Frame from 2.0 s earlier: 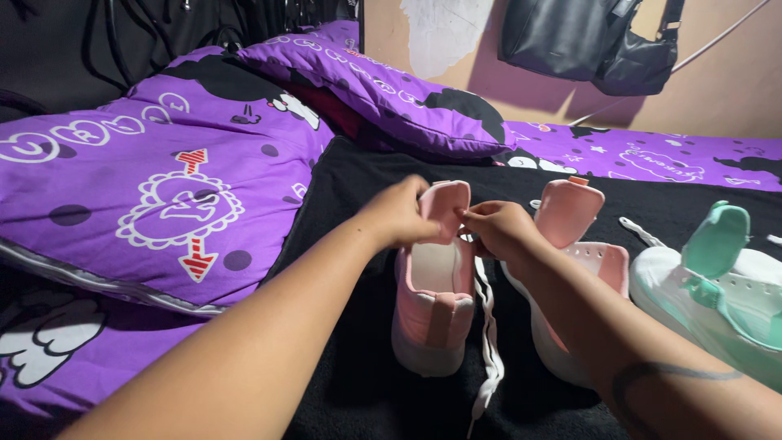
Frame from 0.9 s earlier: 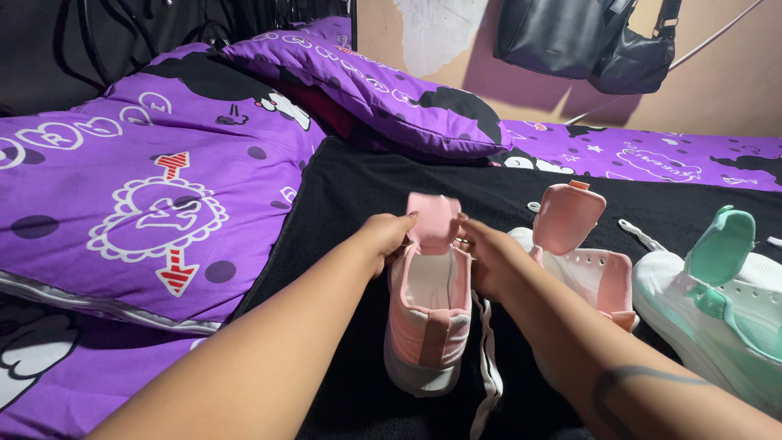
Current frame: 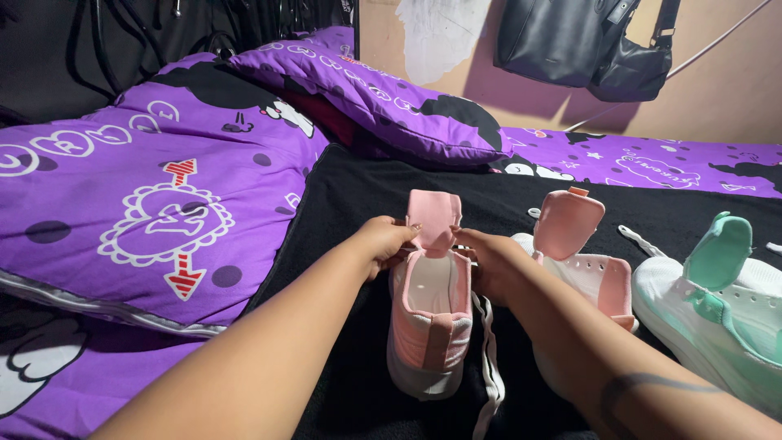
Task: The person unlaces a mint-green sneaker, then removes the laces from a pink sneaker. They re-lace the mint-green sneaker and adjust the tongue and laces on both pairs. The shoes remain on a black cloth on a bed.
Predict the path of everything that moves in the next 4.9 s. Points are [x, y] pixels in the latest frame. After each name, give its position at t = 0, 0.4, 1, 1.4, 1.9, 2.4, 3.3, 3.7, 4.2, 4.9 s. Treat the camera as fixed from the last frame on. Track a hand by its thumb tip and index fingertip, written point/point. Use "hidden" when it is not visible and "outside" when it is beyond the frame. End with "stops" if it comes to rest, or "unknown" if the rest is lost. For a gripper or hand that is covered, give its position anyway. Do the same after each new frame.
pink sneaker: [431, 303] [428, 300] [423, 300] [421, 294] [429, 294] [423, 278] [413, 283] [411, 283] [401, 283] [399, 283]
left hand: [421, 225]/[420, 237] [422, 253]/[411, 264] [390, 253]/[398, 265] [375, 261]/[386, 270] [452, 351]/[388, 280] [464, 356]/[388, 284] [439, 344]/[367, 288] [440, 363]/[382, 293] [429, 357]/[362, 296] [431, 353]/[381, 309]
right hand: [456, 228]/[441, 241] [463, 248]/[466, 265] [472, 255]/[465, 281] [486, 263]/[466, 281] [640, 277]/[644, 247] [533, 357]/[618, 302] [539, 361]/[626, 312] [541, 367]/[628, 310] [545, 365]/[634, 316] [537, 356]/[615, 319]

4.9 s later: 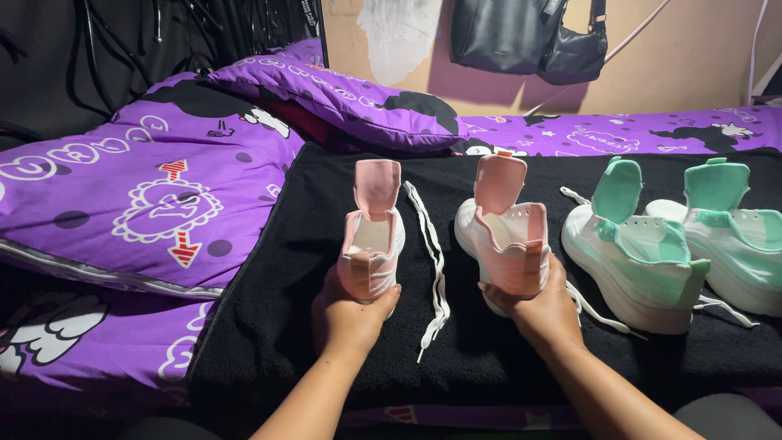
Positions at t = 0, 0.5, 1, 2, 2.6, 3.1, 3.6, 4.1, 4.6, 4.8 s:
left hand: [396, 290]/[356, 262] [388, 284]/[360, 264] [396, 288]/[357, 258] [395, 280]/[353, 258] [375, 287]/[343, 262] [383, 299]/[374, 272] [456, 302]/[448, 290] [445, 301]/[441, 291] [441, 297]/[444, 280] [439, 295]/[443, 283]
right hand: [483, 288]/[547, 255] [487, 287]/[524, 262] [483, 284]/[543, 253] [489, 284]/[549, 250] [437, 321]/[461, 321] [452, 328]/[463, 329] [456, 326]/[469, 331] [450, 345]/[468, 343] [452, 327]/[471, 328] [456, 329]/[466, 331]

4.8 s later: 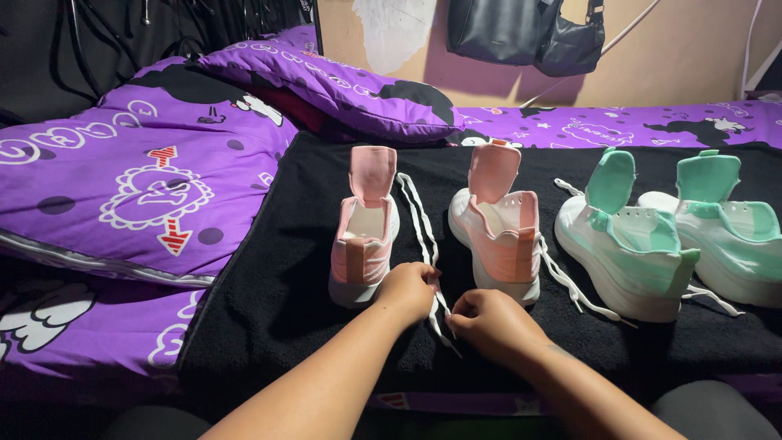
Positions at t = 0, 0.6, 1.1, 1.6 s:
white shoelace: [430, 254] [429, 248] [426, 274] [418, 254]
left hand: [432, 287]/[436, 275] [436, 287]/[433, 269] [430, 247]/[427, 243] [416, 221]/[417, 221]
right hand: [448, 321]/[459, 323] [435, 332]/[453, 341] [434, 330]/[445, 332] [425, 326]/[435, 330]

